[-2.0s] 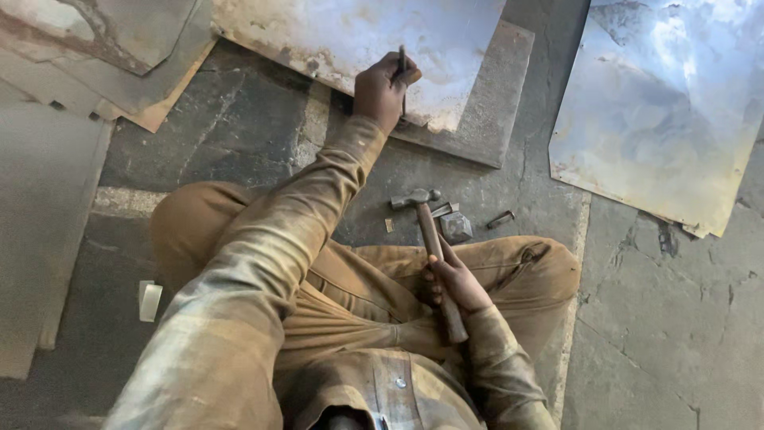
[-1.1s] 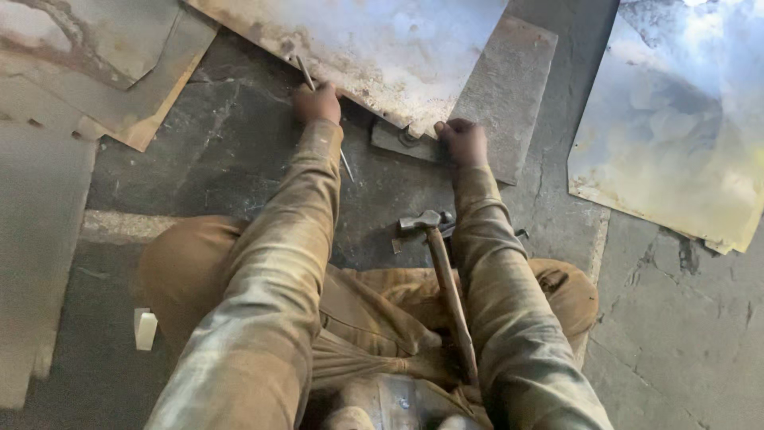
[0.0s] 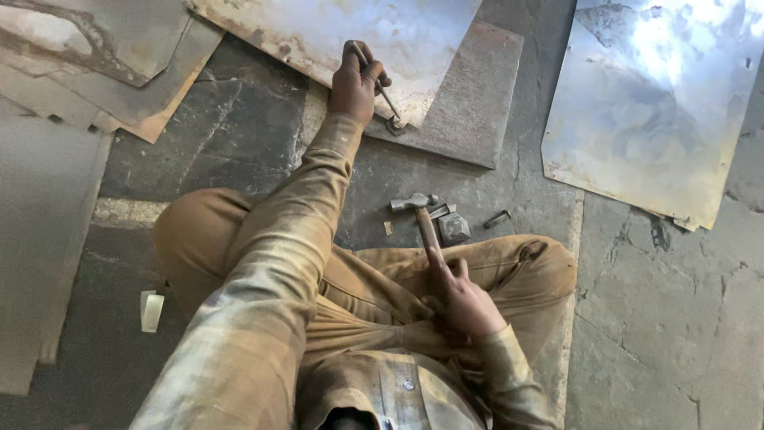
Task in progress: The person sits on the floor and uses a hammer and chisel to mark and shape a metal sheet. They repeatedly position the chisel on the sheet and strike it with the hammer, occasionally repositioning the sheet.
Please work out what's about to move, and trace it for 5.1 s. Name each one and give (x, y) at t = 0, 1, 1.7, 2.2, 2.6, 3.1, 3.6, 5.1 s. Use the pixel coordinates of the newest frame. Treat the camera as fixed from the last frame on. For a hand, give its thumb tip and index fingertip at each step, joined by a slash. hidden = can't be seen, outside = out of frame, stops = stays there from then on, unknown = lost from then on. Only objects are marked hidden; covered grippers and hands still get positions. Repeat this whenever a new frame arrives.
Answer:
ball-peen hammer: (432, 248) (531, 95) (419, 250) (423, 248) (439, 261) (535, 133) (440, 127) (469, 113)
thin steel chisel: (378, 86) (417, 90) (409, 163) (369, 185) stops
shiny metal sheet with clipped corners: (358, 33) (358, 33) (358, 33) outside (357, 12) (374, 35) (377, 51) (402, 41)
left hand: (378, 61)/(372, 60) (434, 91)/(436, 89) (390, 163)/(382, 153) (358, 63)/(353, 53) (348, 76)/(332, 83) (341, 73)/(330, 76) (344, 72)/(328, 78) (408, 106)/(394, 109)
right hand: (434, 293)/(443, 249) (498, 179)/(522, 116) (420, 252)/(414, 242) (407, 151)/(433, 120) (433, 272)/(449, 243) (479, 220)/(505, 194) (433, 186)/(456, 147) (444, 178)/(483, 135)

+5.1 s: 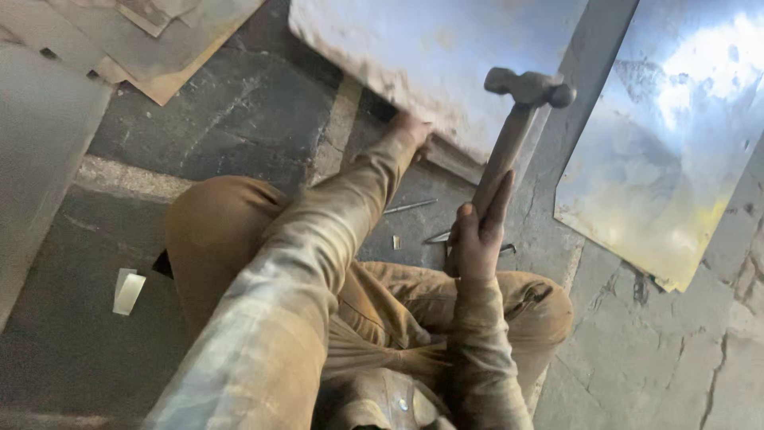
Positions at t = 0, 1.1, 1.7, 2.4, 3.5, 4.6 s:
ball-peen hammer: (510, 149) (493, 167) (494, 178) (456, 129) (570, 223) (537, 166)
shiny metal sheet with clipped corners: (448, 54) (497, 59) (511, 79) (526, 85) outside (489, 53)
left hand: (434, 119)/(417, 118) (410, 97)/(390, 111) (409, 107)/(389, 101) (428, 130)/(403, 121) (451, 173)/(427, 183) (443, 80)/(438, 89)
right hand: (468, 208)/(516, 173) (462, 223)/(499, 187) (457, 208)/(495, 186) (461, 164)/(492, 135) (530, 229)/(560, 223) (487, 216)/(539, 186)

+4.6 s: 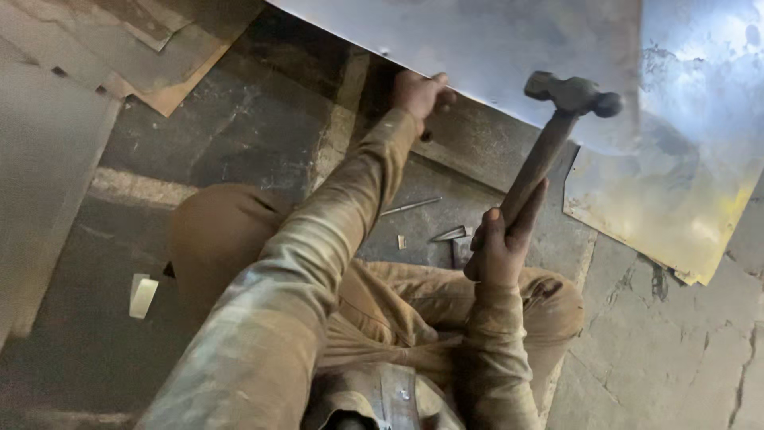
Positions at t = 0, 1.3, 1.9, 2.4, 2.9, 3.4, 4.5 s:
ball-peen hammer: (540, 161) (539, 154) (529, 160) (652, 198) (494, 161) (458, 155) (455, 126)
shiny metal sheet with clipped corners: (489, 48) (469, 54) (499, 57) (516, 53) (517, 49) (519, 62) (534, 76)
left hand: (443, 77)/(439, 86) (373, 101)/(374, 116) (422, 105)/(420, 115) (378, 93)/(351, 86) (372, 71)/(348, 63) (405, 86)/(386, 76) (407, 65)/(390, 57)
right hand: (490, 214)/(543, 181) (495, 224)/(549, 189) (485, 216)/(530, 185) (527, 229)/(593, 198) (470, 215)/(504, 180) (453, 200)/(468, 165) (449, 175)/(476, 140)

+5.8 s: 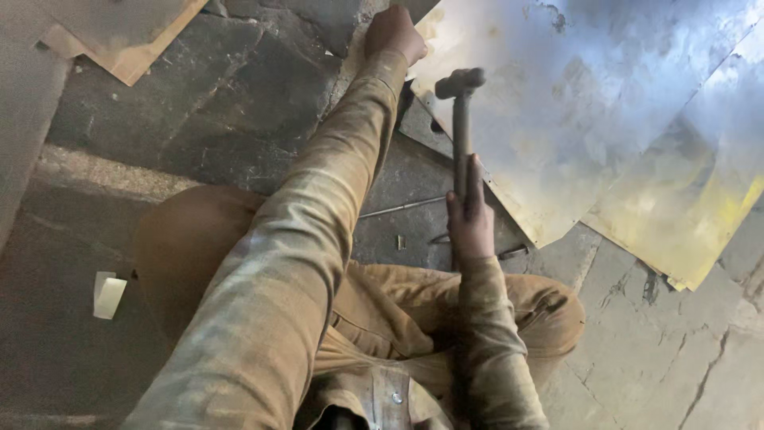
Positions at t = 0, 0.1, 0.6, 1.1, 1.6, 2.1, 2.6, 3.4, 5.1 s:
ball-peen hammer: (462, 143) (502, 134) (450, 155) (480, 147) (458, 221) (422, 290) stops
shiny metal sheet with clipped corners: (567, 90) (573, 99) (576, 102) (575, 108) (580, 98) (647, 84) (671, 115) (675, 141) (675, 141)
left hand: (418, 41)/(401, 14) (429, 49)/(412, 27) (446, 71)/(428, 55) (447, 78)/(428, 56) (444, 77)/(425, 53) (497, 83)/(481, 70) (572, 151)/(555, 152) outside (425, 112)/(427, 115)
right hand: (451, 195)/(480, 155) (471, 202)/(512, 162) (456, 201)/(489, 165) (457, 207)/(487, 170) (447, 257)/(466, 218) (554, 225)/(527, 208) (604, 213)/(606, 204) (405, 194)/(409, 176) (581, 172)/(589, 156)

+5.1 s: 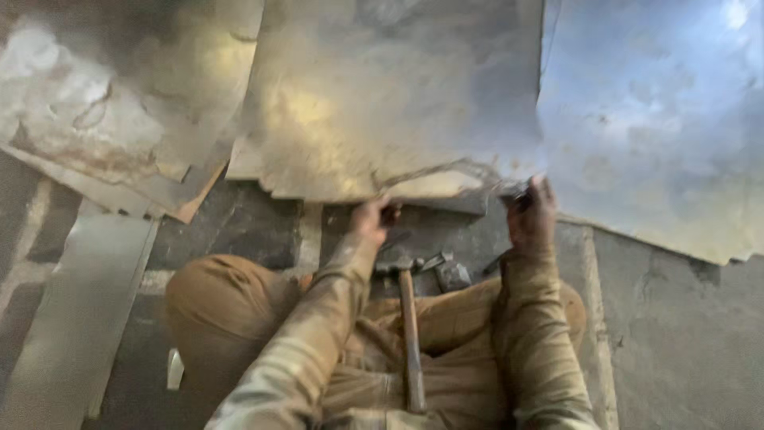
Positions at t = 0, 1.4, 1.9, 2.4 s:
notched metal sheet with rust streak: (388, 96) (241, 110) (325, 108) (365, 125)
left hand: (388, 188)/(391, 190) (345, 135)/(342, 143) (346, 157)/(346, 156) (347, 172)/(347, 173)
right hand: (525, 184)/(527, 169) (397, 199)/(401, 187) (429, 192)/(432, 185) (454, 190)/(446, 194)

